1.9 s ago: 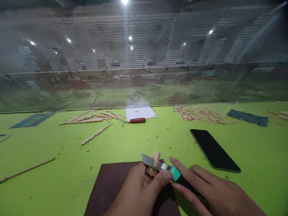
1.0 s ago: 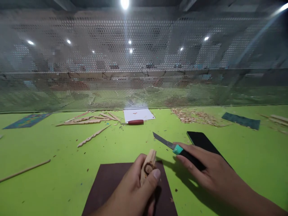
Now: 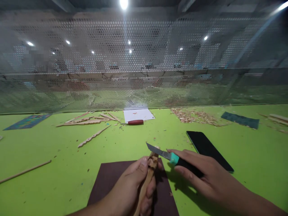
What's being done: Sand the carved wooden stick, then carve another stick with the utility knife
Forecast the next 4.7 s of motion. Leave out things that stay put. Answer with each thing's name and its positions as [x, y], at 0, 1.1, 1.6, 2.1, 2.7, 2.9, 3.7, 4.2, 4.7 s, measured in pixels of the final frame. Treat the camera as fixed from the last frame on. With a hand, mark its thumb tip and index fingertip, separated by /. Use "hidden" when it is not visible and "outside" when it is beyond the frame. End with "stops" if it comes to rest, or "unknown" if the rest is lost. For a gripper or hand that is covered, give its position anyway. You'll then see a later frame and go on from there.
utility knife with black and teal handle: [175, 159] [168, 175] [170, 170] [168, 174] [170, 167] [169, 175] [170, 168] [174, 160] [171, 171]
thick partly carved wooden stick: [149, 173] [147, 167] [145, 169] [148, 167] [148, 168] [148, 168] [148, 167] [151, 167] [150, 173]
left hand: [148, 156]/[156, 167] [169, 171]/[167, 173] [166, 168]/[168, 160] [172, 173]/[171, 166] [168, 168]/[170, 163] [172, 174]/[171, 167] [164, 163]/[170, 163] [160, 162]/[164, 160] [177, 180]/[175, 165]
right hand: [176, 166]/[165, 156] [174, 188]/[163, 166] [174, 179]/[162, 160] [173, 186]/[160, 162] [173, 176]/[162, 159] [173, 183]/[159, 163] [173, 182]/[163, 159] [177, 167]/[167, 152] [175, 181]/[160, 162]

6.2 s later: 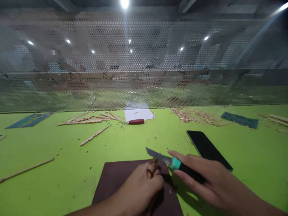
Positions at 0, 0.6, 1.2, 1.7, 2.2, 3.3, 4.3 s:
utility knife with black and teal handle: [176, 164] [174, 171] [176, 167] [173, 175] [172, 176] hidden [176, 166]
left hand: [168, 181]/[168, 177] [182, 184]/[179, 161] [167, 179]/[169, 177] [178, 182]/[175, 164] [176, 182]/[175, 171] [169, 165]/[175, 163] [164, 177]/[159, 175]
right hand: [178, 172]/[166, 155] [176, 180]/[161, 163] [177, 175]/[165, 160] [177, 183]/[160, 165] [176, 187]/[160, 168] unknown

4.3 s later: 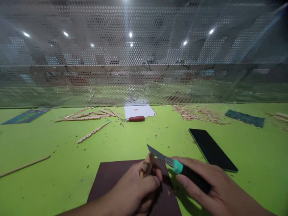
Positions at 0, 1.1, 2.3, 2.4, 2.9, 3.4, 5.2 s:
utility knife with black and teal handle: [178, 167] [174, 170] [173, 178] [173, 177] [173, 177] [174, 170] [174, 166]
left hand: [165, 179]/[159, 176] [172, 179]/[165, 184] [180, 193]/[175, 174] [178, 187]/[173, 168] [177, 182]/[169, 159] [173, 172]/[177, 169] [169, 172]/[169, 166]
right hand: [177, 176]/[166, 167] [174, 179]/[161, 168] [175, 188]/[158, 176] [174, 188]/[158, 174] [175, 188]/[158, 168] [178, 183]/[164, 166] [178, 173]/[167, 158]

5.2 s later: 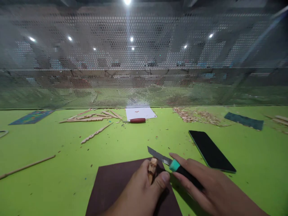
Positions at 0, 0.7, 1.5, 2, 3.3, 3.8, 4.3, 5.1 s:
utility knife with black and teal handle: [175, 166] [175, 177] [173, 170] [181, 152] [180, 158] [176, 172] [178, 168] [175, 181]
left hand: [169, 171]/[170, 166] [177, 185]/[171, 170] [167, 166]/[169, 162] [171, 172]/[174, 170] [172, 173]/[178, 170] [170, 172]/[175, 173] [176, 179]/[177, 165] [175, 176]/[169, 160]
right hand: [178, 173]/[167, 158] [177, 186]/[160, 170] [177, 180]/[164, 159] [184, 158]/[176, 142] [183, 166]/[171, 149] [178, 181]/[165, 161] [181, 177]/[168, 160] [179, 190]/[164, 166]

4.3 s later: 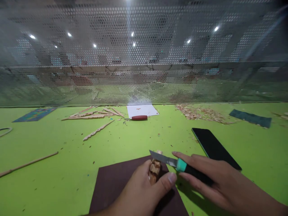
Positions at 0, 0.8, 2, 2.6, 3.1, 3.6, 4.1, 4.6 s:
utility knife with black and teal handle: [181, 166] [178, 178] [181, 174] [183, 163] [181, 178] [178, 179] [180, 171] [179, 159]
left hand: [180, 177]/[180, 163] [178, 174]/[172, 157] [173, 169]/[172, 163] [180, 178]/[177, 165] [187, 184]/[179, 170] [177, 179]/[174, 164] [170, 169]/[171, 165] [170, 167]/[176, 163]
right hand: [184, 175]/[170, 158] [182, 188]/[166, 163] [187, 187]/[171, 162] [186, 170]/[173, 152] [183, 189]/[164, 167] [183, 191]/[167, 167] [186, 184]/[176, 160] [185, 167]/[171, 149]

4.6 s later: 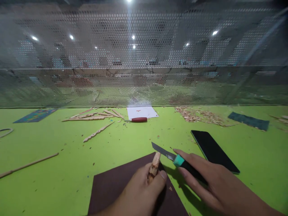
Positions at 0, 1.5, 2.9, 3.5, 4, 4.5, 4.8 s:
utility knife with black and teal handle: [179, 161] [179, 179] [178, 161] [175, 179] [174, 180] [179, 162] [176, 173]
left hand: [170, 169]/[175, 165] [186, 187]/[180, 160] [177, 176]/[181, 171] [183, 184]/[172, 156] [179, 179]/[171, 157] [168, 171]/[167, 164] [175, 179]/[161, 159]
right hand: [184, 169]/[171, 151] [184, 190]/[165, 167] [180, 172]/[174, 166] [179, 190]/[166, 178] [179, 192]/[165, 171] [184, 171]/[172, 157] [179, 183]/[167, 171]

